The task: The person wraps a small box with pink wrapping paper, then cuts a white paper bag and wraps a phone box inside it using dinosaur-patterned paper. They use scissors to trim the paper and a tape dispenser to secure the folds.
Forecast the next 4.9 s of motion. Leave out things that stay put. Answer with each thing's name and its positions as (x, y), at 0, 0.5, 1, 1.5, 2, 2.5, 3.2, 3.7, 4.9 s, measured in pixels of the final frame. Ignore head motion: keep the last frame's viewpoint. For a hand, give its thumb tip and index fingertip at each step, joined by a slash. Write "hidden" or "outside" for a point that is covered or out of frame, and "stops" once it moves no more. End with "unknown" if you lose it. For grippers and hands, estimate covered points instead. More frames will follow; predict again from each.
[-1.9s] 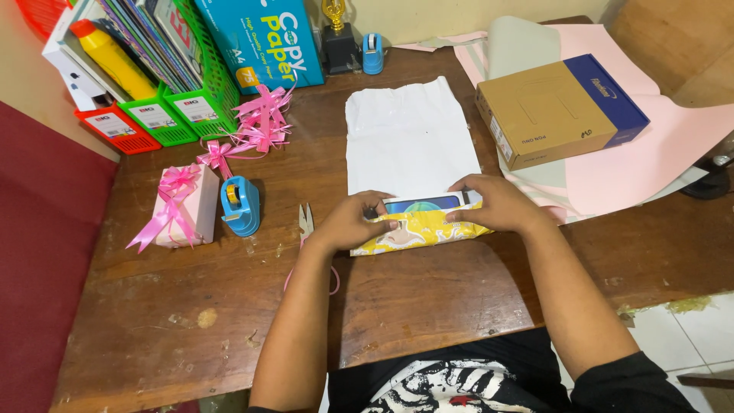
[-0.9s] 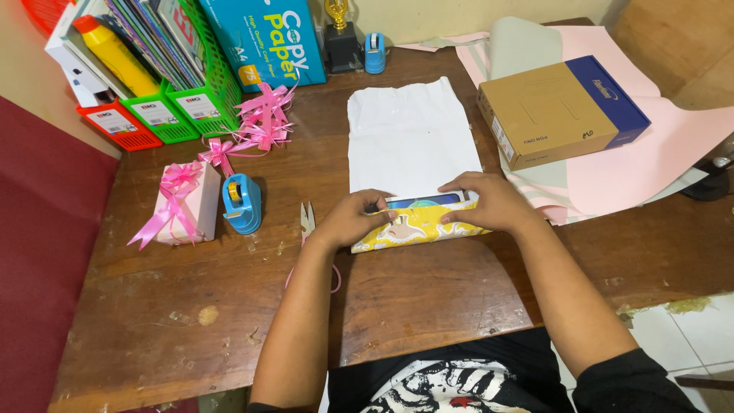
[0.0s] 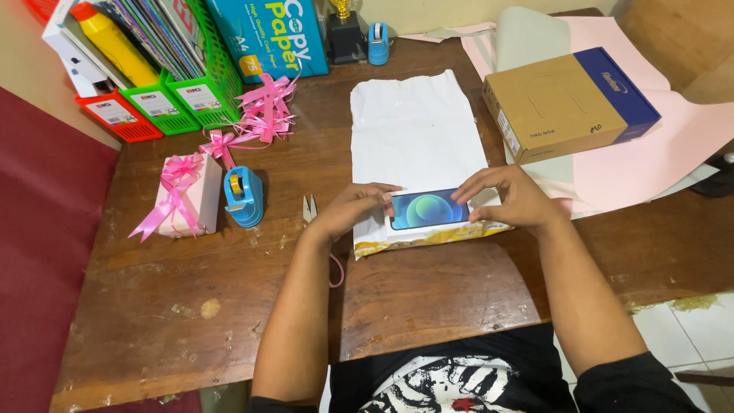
left hand: (387, 198)/(391, 215) (392, 200)/(395, 208) (401, 201)/(398, 193) (428, 206)/(417, 202) (424, 201)/(418, 203) (436, 223)/(428, 217) (422, 202)/(416, 201) (396, 171)/(392, 171) (350, 170)/(347, 167)
right hand: (467, 221)/(462, 202) (438, 239)/(441, 229) (437, 216)/(442, 212) (436, 214)/(432, 201) (432, 212)/(433, 206) (438, 219)/(426, 196) (420, 230)/(424, 198) (419, 225)/(428, 213) (432, 206)/(435, 202)

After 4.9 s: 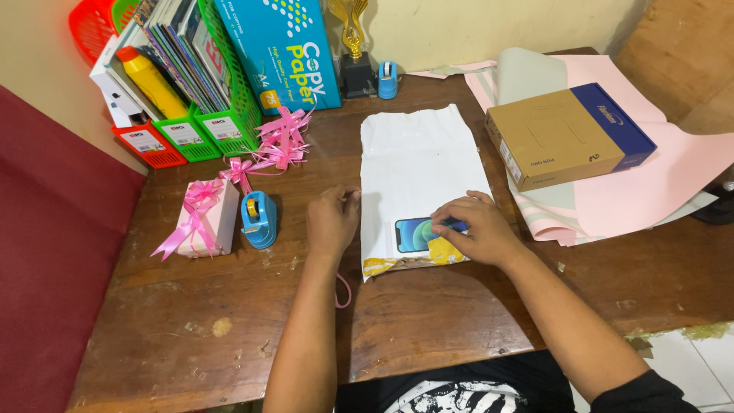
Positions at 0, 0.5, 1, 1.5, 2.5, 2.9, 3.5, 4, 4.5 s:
left hand: (358, 194)/(355, 191) (364, 197)/(352, 197) (368, 194)/(357, 196) (357, 196)/(353, 184) (354, 185)/(349, 181) (356, 191)/(346, 192) (364, 195)/(354, 199) (348, 185)/(343, 180) (340, 193)/(336, 184)
right hand: (436, 229)/(439, 226) (435, 229)/(439, 228) (435, 230)/(440, 228) (433, 253)/(440, 232) (433, 245)/(438, 233) stops

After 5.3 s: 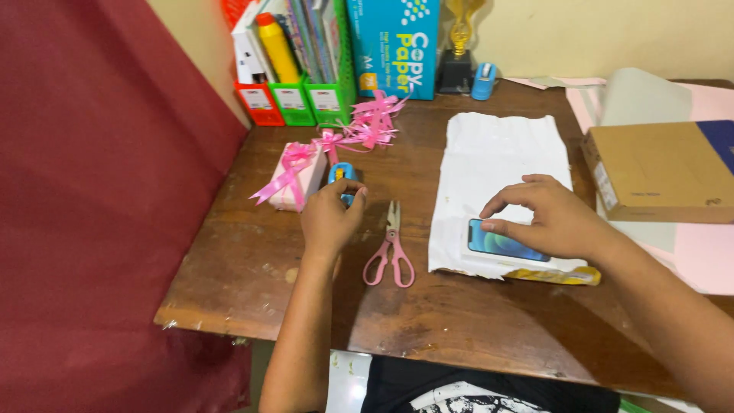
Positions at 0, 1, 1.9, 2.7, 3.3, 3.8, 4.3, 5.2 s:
strip of clear tape: hidden hidden (333, 193) (335, 211) (336, 212) (337, 214) (334, 211) hidden
left hand: (363, 191)/(359, 190) (342, 185)/(338, 195) (332, 195)/(330, 204) (337, 214)/(333, 221) (338, 215)/(335, 220) (338, 218)/(334, 222) (338, 213)/(337, 219) (492, 320)/(521, 258)
right hand: (488, 228)/(489, 223) (348, 194)/(345, 178) (346, 193)/(338, 181) (339, 202)/(341, 189) (338, 206)/(342, 190) (339, 209)/(342, 190) (338, 206)/(340, 185) (547, 227)/(539, 226)

